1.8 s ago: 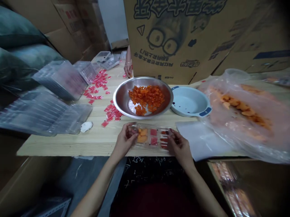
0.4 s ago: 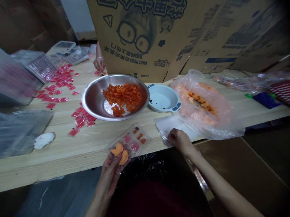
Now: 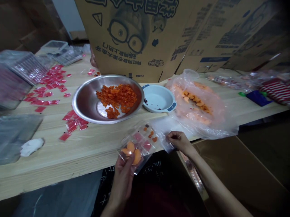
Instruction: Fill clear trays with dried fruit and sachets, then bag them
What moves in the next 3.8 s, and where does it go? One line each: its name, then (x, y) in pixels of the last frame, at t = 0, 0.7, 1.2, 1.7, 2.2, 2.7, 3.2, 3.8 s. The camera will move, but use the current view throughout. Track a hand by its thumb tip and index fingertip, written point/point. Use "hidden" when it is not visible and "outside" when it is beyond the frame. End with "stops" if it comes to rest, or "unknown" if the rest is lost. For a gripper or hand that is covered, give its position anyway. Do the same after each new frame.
clear tray filled with dried fruit and sachets: (140, 146) (153, 150) (152, 146) (157, 148) (158, 144) (160, 144) (158, 146) (161, 146)
left hand: (134, 154)/(131, 147) (149, 157)/(147, 149) (148, 152)/(147, 146) (154, 152)/(153, 146) (154, 150)/(152, 145) (159, 148)/(154, 145) (157, 150)/(155, 145) (159, 153)/(154, 148)
right hand: (166, 137)/(168, 141) (162, 127)/(162, 127) (162, 122)/(163, 124) (163, 126)/(161, 127) (163, 124)/(162, 125) (173, 138)/(170, 138) (168, 131)/(165, 131) (163, 156)/(160, 160)

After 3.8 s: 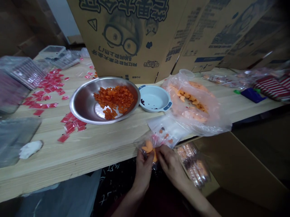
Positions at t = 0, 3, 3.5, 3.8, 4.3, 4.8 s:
clear compartment tray: hidden outside outside hidden (123, 139) (126, 138)
left hand: (155, 150)/(151, 147) outside outside outside (107, 157)/(108, 163) unknown

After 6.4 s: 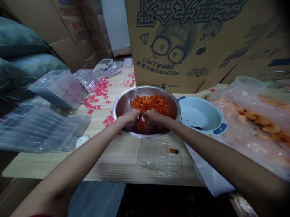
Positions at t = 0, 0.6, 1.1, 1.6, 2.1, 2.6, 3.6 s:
small red sachet: hidden hidden hidden (104, 144) (102, 142) (158, 148) (158, 145)
small orange dried fruit pieces: hidden (140, 115) (172, 159) stops
small orange dried fruit pieces: hidden (148, 116) (188, 159) hidden hidden hidden (169, 164)
left hand: (137, 121)/(140, 121) (139, 117)/(141, 116) (171, 157)/(175, 160) (153, 158)/(159, 154) (106, 141)/(104, 141) (161, 148)/(159, 147) (112, 143)/(109, 138)
right hand: (149, 120)/(145, 120) (147, 117)/(146, 117) (188, 160)/(188, 160) (178, 176)/(170, 174) (169, 180)/(162, 168) (173, 182)/(163, 170) (179, 186)/(170, 175)

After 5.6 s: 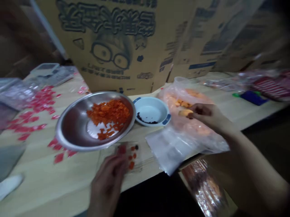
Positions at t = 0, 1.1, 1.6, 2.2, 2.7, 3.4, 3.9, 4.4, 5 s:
dried mango slice: (185, 113) (110, 155) (110, 160) stops
dried mango slice: hidden hidden hidden (185, 127) (90, 178) outside stops
left hand: (126, 167)/(128, 160) (96, 165)/(97, 159) unknown
right hand: (186, 114)/(189, 116) (154, 142)/(148, 135) (170, 97)/(173, 97) (182, 123)/(183, 125) (110, 164)/(108, 163) (123, 166)/(121, 151) (129, 177)/(118, 159) (129, 176)/(118, 160) (114, 185)/(112, 158)

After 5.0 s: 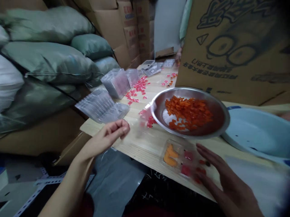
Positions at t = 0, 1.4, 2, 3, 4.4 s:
clear compartment tray: (186, 163) (184, 159) (173, 159) (210, 186) (228, 196)
clear plastic tray lid: (141, 122) (190, 159) (178, 161) (220, 190) (239, 200)
clear plastic packaging bag: (261, 184) (261, 184) outside outside outside
dried mango slice: (172, 152) (173, 153) (163, 159) (196, 184) (217, 191)
dried mango slice: (170, 160) (183, 166) (176, 175) (222, 212) outside
small red sachet: (188, 156) (189, 152) (174, 150) (213, 172) (235, 183)
small red sachet: (186, 171) (191, 166) (182, 163) (225, 197) (253, 213)
small dark dried berry: (208, 164) (205, 153) (186, 143) (231, 167) hidden
small orange dried fruit piece: (202, 162) (200, 154) (183, 145) (225, 169) hidden
small orange dried fruit pieces: hidden (205, 163) (190, 154) (238, 183) hidden
small orange dried fruit pieces: hidden (207, 173) (196, 163) (248, 200) hidden
left hand: (130, 127)/(128, 133) (182, 161)/(173, 148) (174, 168)/(172, 160) (219, 205)/(209, 187) (245, 214)/(233, 203)
right hand: (198, 172)/(200, 149) (224, 165)/(221, 156) (261, 206)/(265, 215) (277, 205)/(276, 213) (278, 216)/(268, 214)

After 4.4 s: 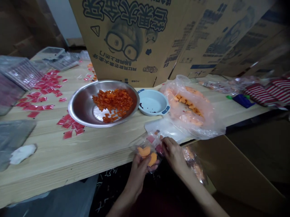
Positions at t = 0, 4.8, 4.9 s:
left hand: (152, 154)/(150, 152) outside outside

